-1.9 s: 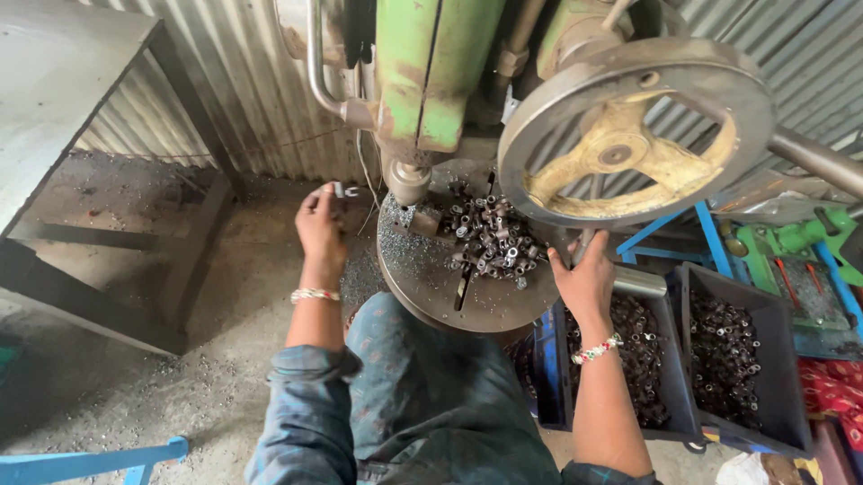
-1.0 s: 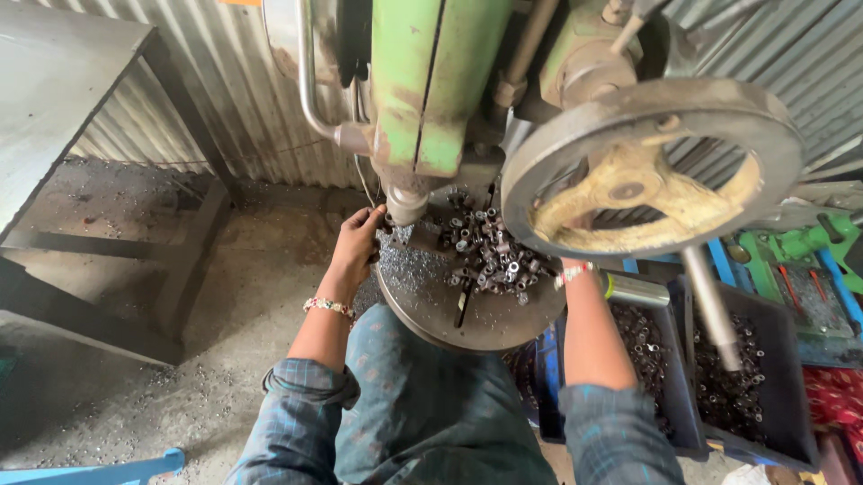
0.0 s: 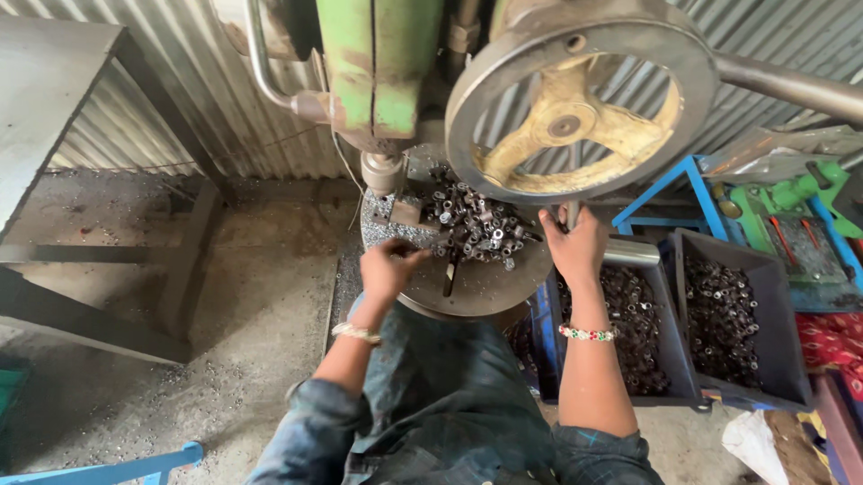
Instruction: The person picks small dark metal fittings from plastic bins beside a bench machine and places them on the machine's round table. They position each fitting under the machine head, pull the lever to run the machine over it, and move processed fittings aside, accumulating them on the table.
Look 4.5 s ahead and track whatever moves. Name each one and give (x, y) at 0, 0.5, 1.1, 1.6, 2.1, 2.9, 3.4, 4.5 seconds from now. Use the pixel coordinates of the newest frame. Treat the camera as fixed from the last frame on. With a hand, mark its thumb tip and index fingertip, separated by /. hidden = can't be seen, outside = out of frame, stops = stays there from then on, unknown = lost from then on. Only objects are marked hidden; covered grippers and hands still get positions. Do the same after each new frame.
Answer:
steel drill press feed lever: (574, 182) (573, 178) (580, 178) (579, 179) (573, 166) (579, 176) (579, 178) (588, 194)
handful of dark metal fittings: (403, 249) (408, 240) (350, 200) (365, 204) (357, 205) (347, 202) (361, 207) (358, 201)
left hand: (423, 255)/(410, 252) (429, 244)/(414, 237) (364, 187)/(354, 190) (369, 187)/(369, 189) (366, 194)/(368, 197) (349, 189)/(351, 201) (368, 185)/(370, 197) (353, 181)/(358, 185)
right hand: (539, 213)/(563, 222) (540, 214)/(563, 222) (546, 213)/(568, 220) (544, 210)/(567, 215) (535, 166)/(554, 152) (541, 228)/(573, 215) (537, 226)/(571, 207) (559, 244)/(592, 245)

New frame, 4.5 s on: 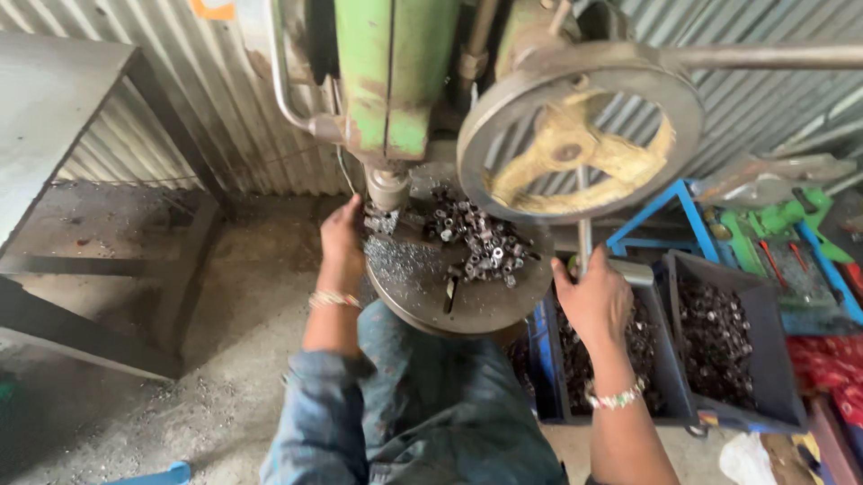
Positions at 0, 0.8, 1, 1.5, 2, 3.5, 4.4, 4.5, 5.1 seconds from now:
steel drill press feed lever: (584, 216) (569, 217) (568, 218) (572, 226) (573, 222) (574, 176) (574, 189) stops
handful of dark metal fittings: (359, 218) (306, 295) (375, 306) (439, 272) (440, 261) (357, 227) (347, 215) (346, 214) (371, 234)
left hand: (354, 199)/(359, 203) (277, 269)/(295, 268) (365, 270)/(368, 280) (453, 278)/(442, 265) (452, 269)/(439, 257) (369, 213)/(370, 215) (356, 203)/(358, 214) (356, 201)/(357, 212) (371, 207)/(374, 211)
right hand: (556, 264)/(588, 265) (543, 253)/(572, 259) (544, 253)/(573, 258) (547, 253)/(574, 261) (548, 252)/(575, 259) (532, 160)/(560, 153) (535, 244)/(574, 220) (535, 243)/(574, 220) (525, 209)/(554, 186)

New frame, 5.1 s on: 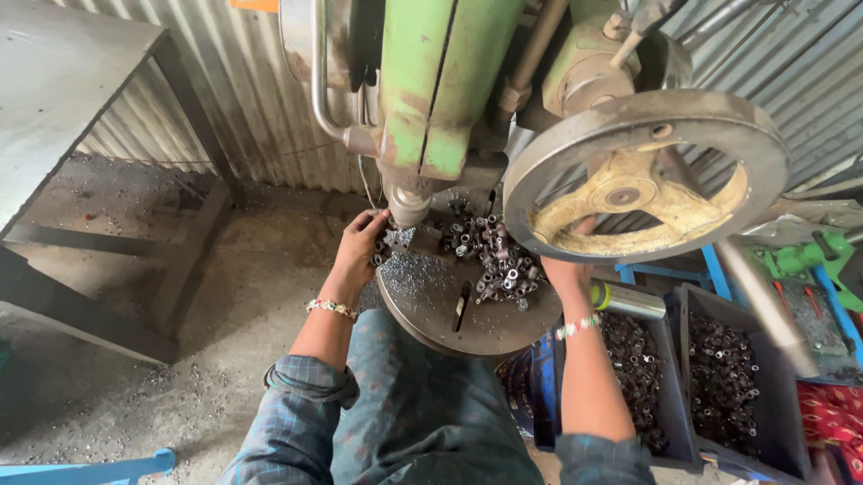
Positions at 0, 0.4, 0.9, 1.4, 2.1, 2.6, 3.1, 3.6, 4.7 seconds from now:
steel drill press feed lever: (587, 216) (593, 190) (589, 233) (572, 240) (557, 230) (570, 232) (576, 242) (581, 237) (580, 171)
handful of dark metal fittings: (382, 240) (386, 237) (297, 263) (439, 392) hidden hidden hidden hidden hidden
handful of dark metal fittings: hidden hidden hidden hidden hidden hidden (349, 272) (360, 223) (370, 226)
left hand: (385, 212)/(387, 217) (392, 209)/(396, 215) (275, 240)/(286, 246) (454, 364)/(452, 372) (609, 385)/(604, 380) (479, 297)/(479, 275) (368, 263)/(358, 252) (369, 229)/(367, 213) (375, 219)/(379, 215)
right hand: (540, 229)/(572, 208) (556, 175)/(589, 162) (553, 265)/(585, 254) (536, 257)/(564, 254) (525, 265)/(551, 264) (535, 261)/(563, 261) (539, 262)/(569, 265) (545, 262)/(572, 266) (544, 162)/(567, 144)

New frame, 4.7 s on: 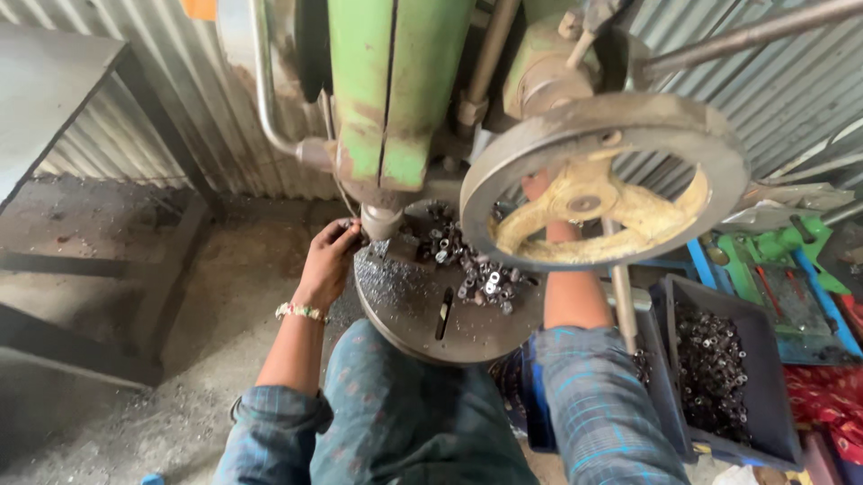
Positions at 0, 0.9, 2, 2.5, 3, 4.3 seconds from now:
steel drill press feed lever: (560, 168) (567, 216) (573, 219) (566, 222) (569, 219) (560, 210)
handful of dark metal fittings: (351, 234) (353, 234) (346, 280) (352, 281) (357, 282) (354, 238)
left hand: (355, 227)/(359, 223) (355, 216)/(351, 229) (348, 261)/(348, 265) (442, 238)/(440, 237) (357, 263)/(357, 261) (359, 216)/(362, 222)
right hand: (523, 160)/(545, 142) (526, 262)/(561, 249) (533, 268)/(567, 259) (529, 266)/(561, 256) (531, 263)/(563, 257) (518, 238)/(531, 219)

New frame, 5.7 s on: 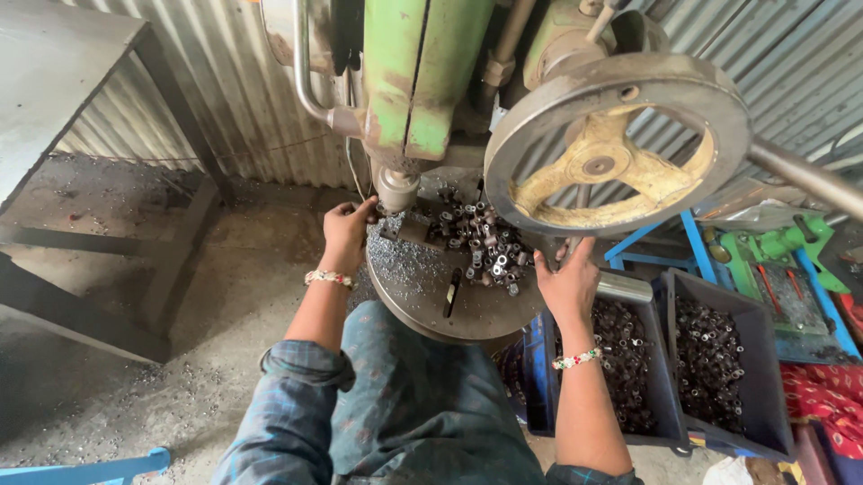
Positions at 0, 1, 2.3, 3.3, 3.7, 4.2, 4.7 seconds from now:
steel drill press feed lever: (583, 202) (584, 204) (581, 199) (575, 177) (573, 201) (584, 201) (584, 200)
handful of dark metal fittings: (364, 213) (294, 239) (336, 227) (354, 215) (348, 217) (340, 202) (345, 206)
left hand: (375, 198)/(370, 212) (279, 219)/(284, 220) (354, 217)/(350, 217) (374, 207)/(374, 209) (369, 207)/(370, 207) (364, 194)/(363, 197) (368, 191)/(356, 210)
right hand: (538, 254)/(574, 240) (542, 258)/(573, 248) (540, 247)/(570, 244) (540, 168)/(571, 152) (529, 229)/(557, 210) (540, 261)/(577, 253) (541, 256)/(578, 249)

